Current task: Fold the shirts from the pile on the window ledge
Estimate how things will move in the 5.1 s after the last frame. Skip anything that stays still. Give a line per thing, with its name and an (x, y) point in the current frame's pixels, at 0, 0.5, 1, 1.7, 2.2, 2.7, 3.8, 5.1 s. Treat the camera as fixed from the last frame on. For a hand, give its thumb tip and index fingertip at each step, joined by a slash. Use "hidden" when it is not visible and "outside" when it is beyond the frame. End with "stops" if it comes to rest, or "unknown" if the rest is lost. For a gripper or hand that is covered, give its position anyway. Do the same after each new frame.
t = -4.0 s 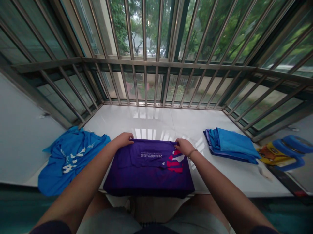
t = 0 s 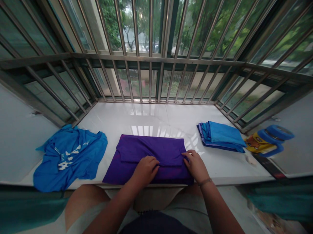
purple T-shirt: (151, 159) (151, 159) (151, 160) (156, 146) (157, 153) (165, 154) (152, 159) (161, 158)
left hand: (157, 166)/(160, 165) (167, 183)/(171, 173) (124, 142)/(128, 138) (127, 134)/(128, 133) (125, 165)/(127, 164) (120, 154)/(120, 157) (141, 159)/(137, 155) (142, 165)/(141, 166)
right hand: (186, 158)/(182, 155) (190, 159)/(185, 153) (184, 150)/(181, 145) (188, 135)/(185, 134) (195, 163)/(190, 160) (199, 155)/(201, 158) (162, 149)/(162, 144) (172, 149)/(172, 148)

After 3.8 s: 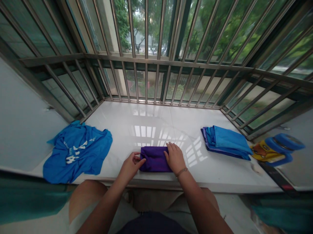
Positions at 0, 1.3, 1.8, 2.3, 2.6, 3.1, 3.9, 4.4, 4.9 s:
purple T-shirt: (156, 159) (170, 158) (211, 132) (227, 136) (238, 142) stops
blue T-shirt with white print: (78, 153) (78, 153) (78, 153) (78, 153) (78, 153) (109, 159) (163, 198) (159, 201) (160, 201)
left hand: (144, 158)/(140, 154) (144, 164)/(144, 166) (145, 166)/(144, 168) (146, 167)/(145, 168) (122, 153)/(121, 149) (143, 167)/(143, 171) (154, 211)/(154, 164) (134, 195)/(153, 180) (133, 173)/(137, 179)
right hand: (165, 151)/(165, 145) (176, 151)/(175, 150) (216, 126)/(215, 124) (227, 134)/(235, 132) (194, 158)/(197, 150) (167, 176)/(164, 164) (171, 177)/(169, 186) (186, 209)/(171, 184) (190, 179)/(184, 183)

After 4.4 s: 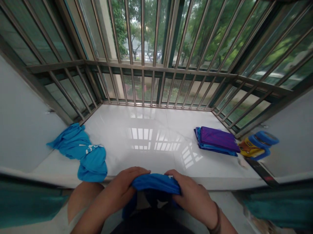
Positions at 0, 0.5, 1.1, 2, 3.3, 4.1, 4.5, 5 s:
blue T-shirt with white print: (154, 186) (154, 185) (156, 186) (149, 171) (153, 153) (155, 156) stops
left hand: (133, 186)/(149, 173) (131, 167)/(135, 172) (118, 170)/(121, 168) (94, 147)/(90, 150) (141, 182)/(139, 167) (153, 144)/(153, 137) stops
right hand: (179, 197)/(166, 177) (182, 171)/(177, 175) (186, 180)/(180, 178) (199, 137)/(204, 143) (173, 174)/(172, 171) (184, 138)/(185, 139) unknown

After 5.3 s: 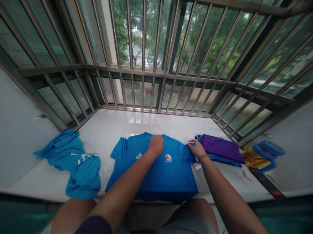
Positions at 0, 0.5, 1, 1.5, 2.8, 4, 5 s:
left hand: (163, 143)/(164, 140) (171, 146)/(173, 140) (170, 143)/(170, 142) (170, 149)/(170, 150) (171, 150)/(171, 150) (157, 140)/(158, 136) (125, 168)/(128, 158)
right hand: (188, 144)/(189, 142) (191, 148)/(194, 144) (191, 152)/(191, 151) (192, 168)/(189, 168) (182, 170)/(182, 172) (178, 165)/(181, 157) (143, 174)/(141, 161)

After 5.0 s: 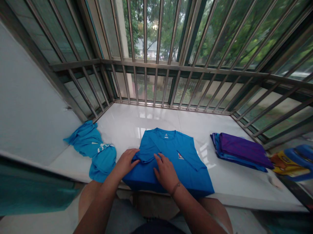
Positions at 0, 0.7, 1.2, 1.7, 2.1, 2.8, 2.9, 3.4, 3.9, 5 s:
left hand: (138, 159)/(141, 151) (131, 159)/(137, 159) (132, 159)/(135, 160) (135, 159)/(134, 159) (137, 149)/(142, 145) (143, 135)/(143, 131) (142, 133)/(141, 130) (144, 131)/(141, 130) (137, 143)/(133, 143) (144, 132)/(142, 132)
right hand: (156, 167)/(154, 154) (144, 150)/(144, 145) (146, 134)/(148, 134) (143, 130)/(143, 130) (139, 161)/(141, 154) (164, 153)/(164, 154) (180, 144)/(179, 144) (190, 137)/(190, 137) (204, 150)/(202, 151) (193, 139)/(192, 138)

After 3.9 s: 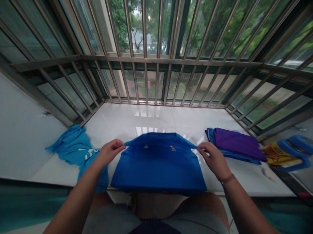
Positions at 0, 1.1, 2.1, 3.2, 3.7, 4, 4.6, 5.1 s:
blue T-shirt with white print: (159, 164) (157, 162) (156, 165) (156, 165) (158, 168) (158, 165) (168, 163) (160, 164)
left hand: (127, 146)/(124, 146) (136, 133)/(133, 133) (127, 189)/(131, 175) (113, 191)/(126, 178) (113, 181)/(116, 178) (124, 156)/(121, 153) (128, 163)/(127, 159) (143, 155)/(147, 162)
right hand: (197, 148)/(196, 149) (187, 136)/(186, 135) (186, 186)/(184, 172) (192, 192)/(183, 180) (202, 186)/(197, 183) (196, 160)/(197, 159) (204, 162)/(206, 166) (162, 154)/(161, 153)

